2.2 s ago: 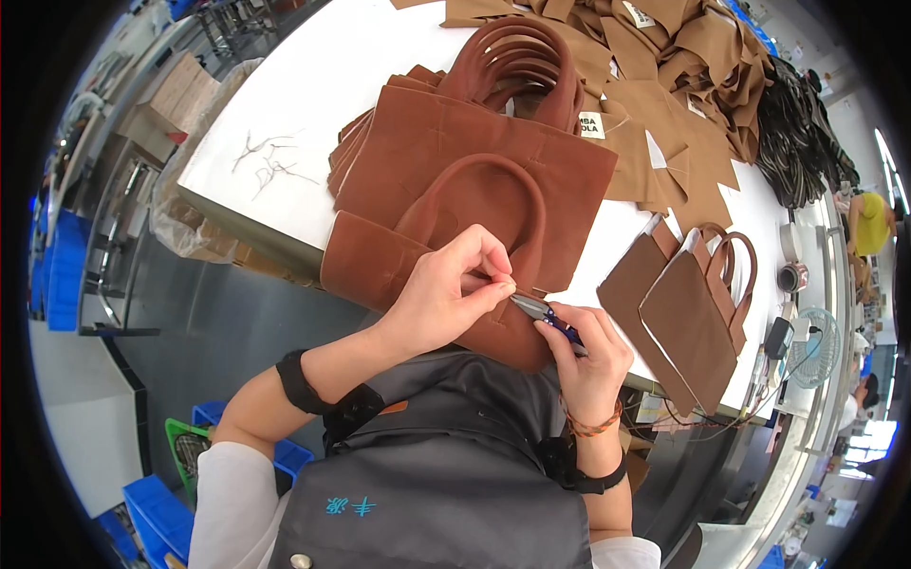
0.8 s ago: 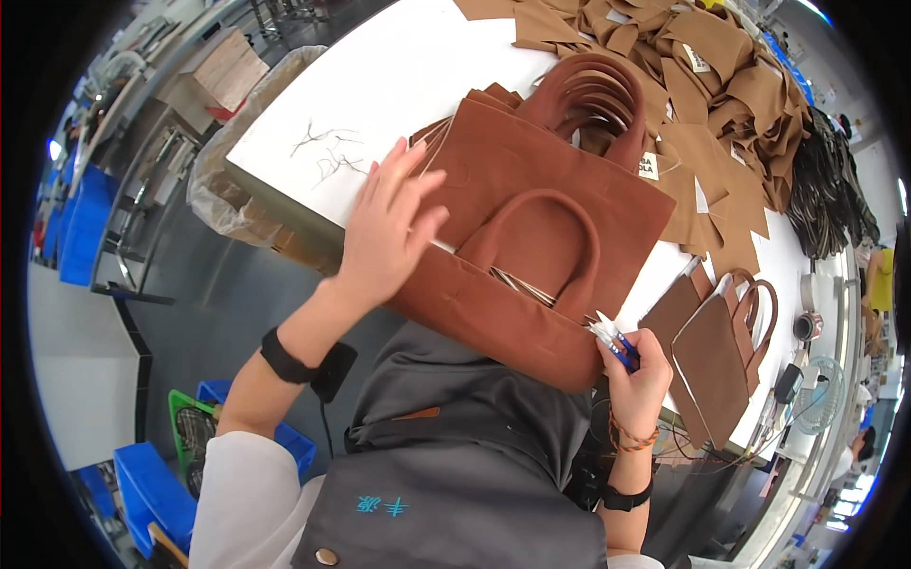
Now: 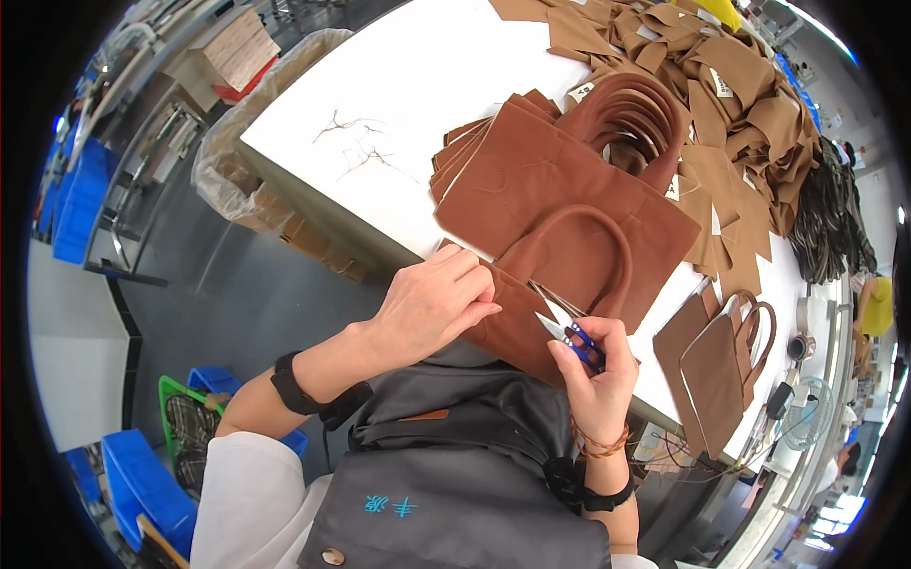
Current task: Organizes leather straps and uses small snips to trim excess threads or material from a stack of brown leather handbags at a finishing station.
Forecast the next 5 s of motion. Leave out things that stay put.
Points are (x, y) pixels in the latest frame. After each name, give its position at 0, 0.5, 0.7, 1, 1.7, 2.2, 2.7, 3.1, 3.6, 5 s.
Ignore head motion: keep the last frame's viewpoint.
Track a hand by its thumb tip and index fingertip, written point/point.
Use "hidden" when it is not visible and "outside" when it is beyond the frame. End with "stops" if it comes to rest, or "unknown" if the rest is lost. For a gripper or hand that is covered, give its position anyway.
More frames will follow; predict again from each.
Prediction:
blue thread snips: (572, 337) (555, 326) (538, 329) (533, 326) (544, 306) (560, 306) (643, 363) (627, 356) (723, 397) (586, 366)
brown leather handbag panel: (524, 316) (521, 317) (521, 317) (520, 318) (520, 313) (524, 314) (513, 304) (528, 311) (626, 496) (523, 310)
left hand: (492, 311)/(476, 299) (485, 305)/(473, 297) (487, 304)/(472, 298) (488, 301)/(473, 298) (501, 274)/(488, 273) (487, 252)/(484, 239) (582, 366)/(606, 336) (611, 354)/(601, 341) outside/(565, 531) (576, 339)/(578, 335)
right hand: (551, 343)/(576, 329) (541, 332)/(560, 318) (530, 332)/(547, 320) (528, 329)/(542, 320) (540, 311)/(554, 304) (552, 308)/(569, 302) (616, 358)/(628, 365) (601, 343)/(603, 335) (730, 375)/(706, 368) (572, 368)/(590, 356)

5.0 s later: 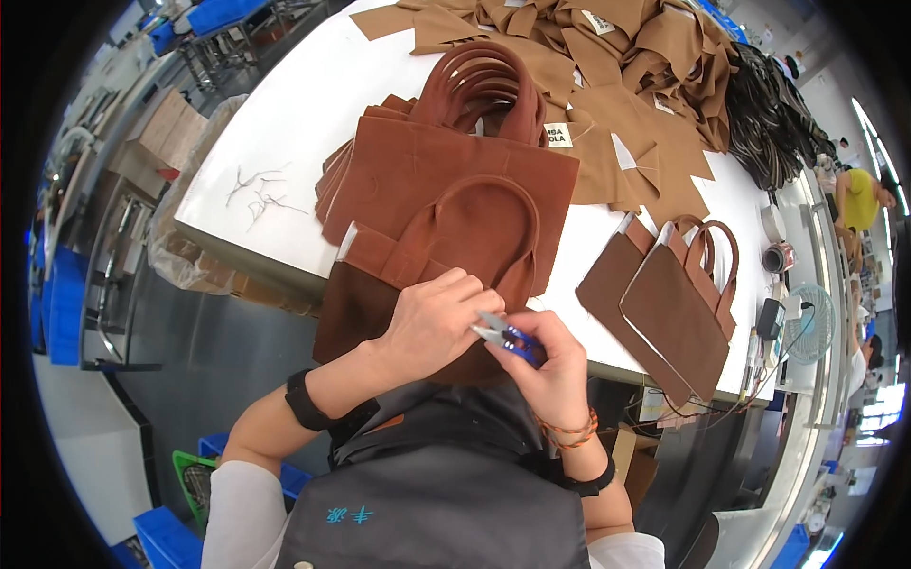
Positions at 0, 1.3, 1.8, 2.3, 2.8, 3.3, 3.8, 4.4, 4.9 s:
blue thread snips: (510, 339) (537, 342) (538, 338) (532, 343) (548, 324) (512, 316) (557, 344) (534, 349) (535, 349)
left hand: (491, 314)/(489, 309) (483, 295)/(477, 296) (476, 280)/(470, 279) (477, 281)/(471, 280) (457, 247)/(454, 250) (322, 221)/(333, 194) (454, 350)/(487, 333) stops
right hand: (497, 344)/(511, 327) (529, 349)/(544, 334) (529, 347)/(545, 334) (521, 348)/(538, 335) (538, 330)/(553, 317) (510, 318)/(525, 311) (543, 355)/(560, 333) (527, 356)/(542, 337) (526, 357)/(542, 337)

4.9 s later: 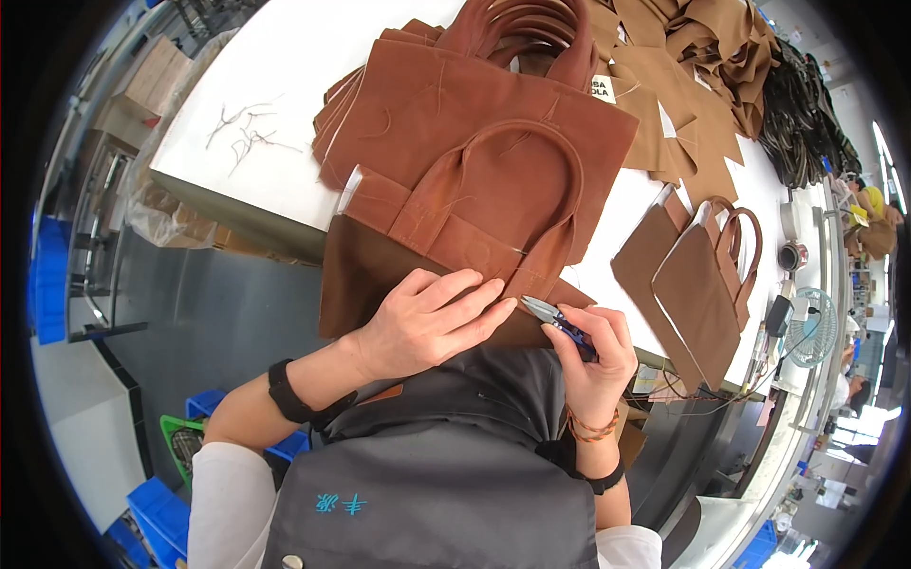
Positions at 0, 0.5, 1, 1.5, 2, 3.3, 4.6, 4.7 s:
blue thread snips: (558, 321) (556, 321) (607, 304) (584, 287) (499, 250) (460, 259) (784, 286) (798, 280)
brown leather handbag panel: (451, 262) (451, 263) (454, 260) (437, 260) (422, 255) (417, 256) (666, 257) (685, 255)
brown leather handbag panel: (487, 115) (487, 115) (487, 115) (487, 115) (487, 115) (487, 115) (487, 115) (496, 148)
stack of brown leather handbag panels: (475, 121) (475, 121) (475, 121) (475, 121) (475, 121) (475, 121) (475, 121) (479, 150)
left hand: (473, 320)/(507, 304) (474, 319)/(505, 303) (504, 300)/(528, 274) (362, 158)/(353, 117) (427, 212)/(415, 205) (408, 235)/(398, 227) (403, 161)/(403, 82) (473, 158)/(477, 74)
right hand: (546, 329)/(567, 310) (548, 328)/(567, 312) (586, 306)/(608, 297) (565, 295)/(591, 275) (497, 258)/(510, 241) (461, 268)/(473, 252) (776, 263)/(773, 275) (792, 268)/(797, 258)

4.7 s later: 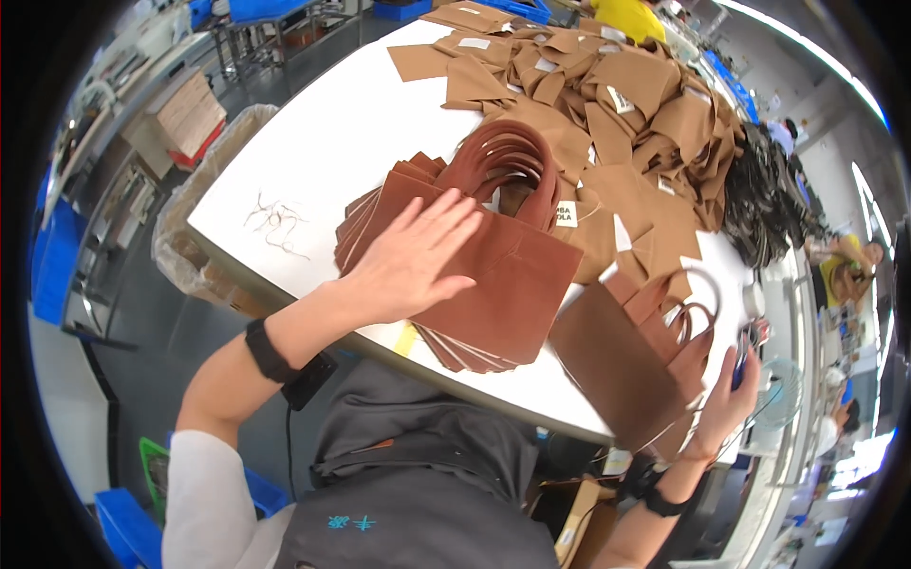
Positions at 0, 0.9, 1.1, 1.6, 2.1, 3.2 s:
blue thread snips: (740, 361) (555, 357) (542, 359) (530, 351) (540, 346) (568, 336)
brown leather handbag panel: (477, 273) (449, 344) (444, 345) (437, 343) (436, 341) (429, 334)
stack of brown leather handbag panels: (464, 273) (434, 337) stops
left hand: (460, 276)/(469, 209) (481, 344)/(476, 301) (485, 338)/(472, 324) (492, 322)/(478, 306) (495, 320)/(483, 303) (369, 225)/(365, 199)
right hand: (734, 352)/(740, 342) (531, 363)/(557, 344) (527, 364)/(549, 350) (529, 361)/(542, 347) (536, 353)/(549, 342) (548, 341)/(569, 333)

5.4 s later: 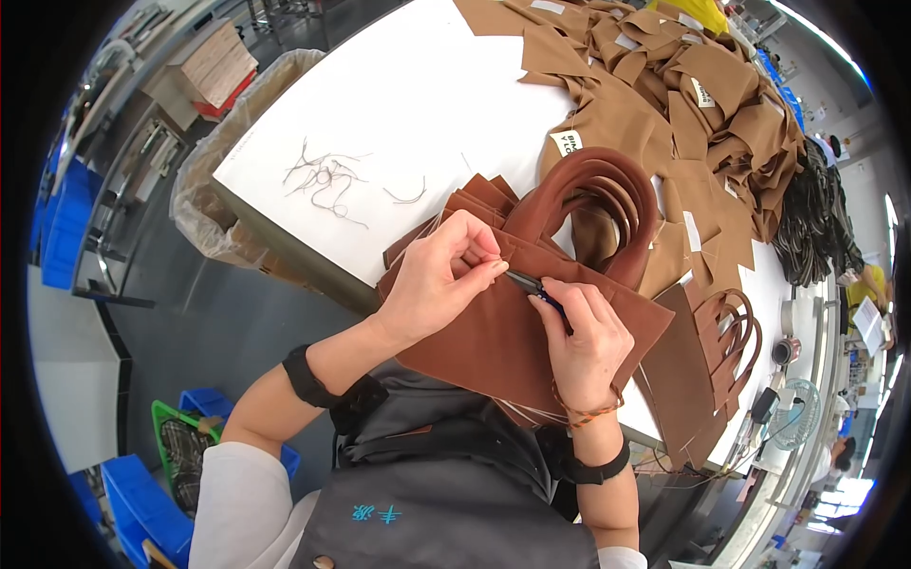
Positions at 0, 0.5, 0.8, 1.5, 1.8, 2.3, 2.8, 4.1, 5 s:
blue thread snips: (539, 290) (551, 275) (551, 272) (656, 303) (704, 340) (667, 347) (636, 320) (637, 350) (682, 354)
brown leather handbag panel: (512, 327) (513, 326) (514, 326) (523, 315) (525, 313) (524, 318) (505, 316) (514, 308) (493, 310)
left hand: (499, 264)/(484, 255) (505, 240)/(495, 220) (508, 240)/(498, 217) (460, 300)/(462, 222) (334, 191)/(332, 135) (495, 287)/(527, 249) (610, 315)/(614, 306) (583, 325)/(624, 294) (464, 275)/(454, 258)
right hand: (540, 299)/(551, 287) (549, 281)/(563, 271) (551, 279)/(565, 271) (632, 302)/(653, 295) (685, 329)/(693, 325) (642, 325)/(648, 337) (610, 306)/(610, 306) (606, 327)/(610, 322) (653, 334)/(656, 329)

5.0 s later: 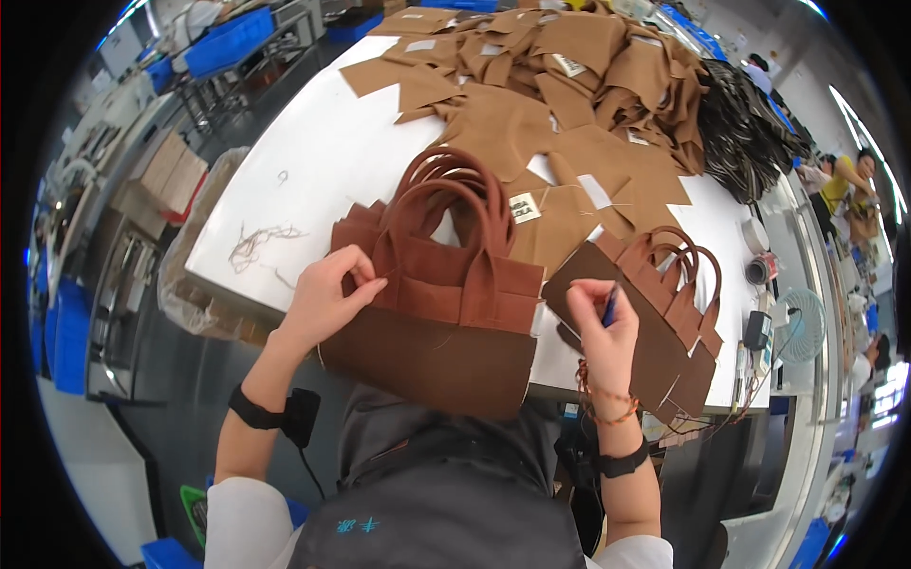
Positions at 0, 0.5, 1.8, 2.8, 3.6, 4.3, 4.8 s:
blue thread snips: (609, 304) (514, 332) (519, 324) (513, 335) (443, 306) (434, 313) (425, 319)
left hand: (379, 294)/(366, 282) (458, 341)/(448, 334) (464, 331)/(467, 322) (463, 325)/(462, 322) (382, 281)/(381, 277) (379, 317)/(369, 310) (388, 323)/(375, 321)
right hand: (569, 295)/(574, 290) (487, 339)/(505, 337) (516, 331)/(525, 314) (513, 343)/(519, 328) (444, 315)/(449, 296) (438, 320)/(440, 303) (434, 326)/(432, 310)

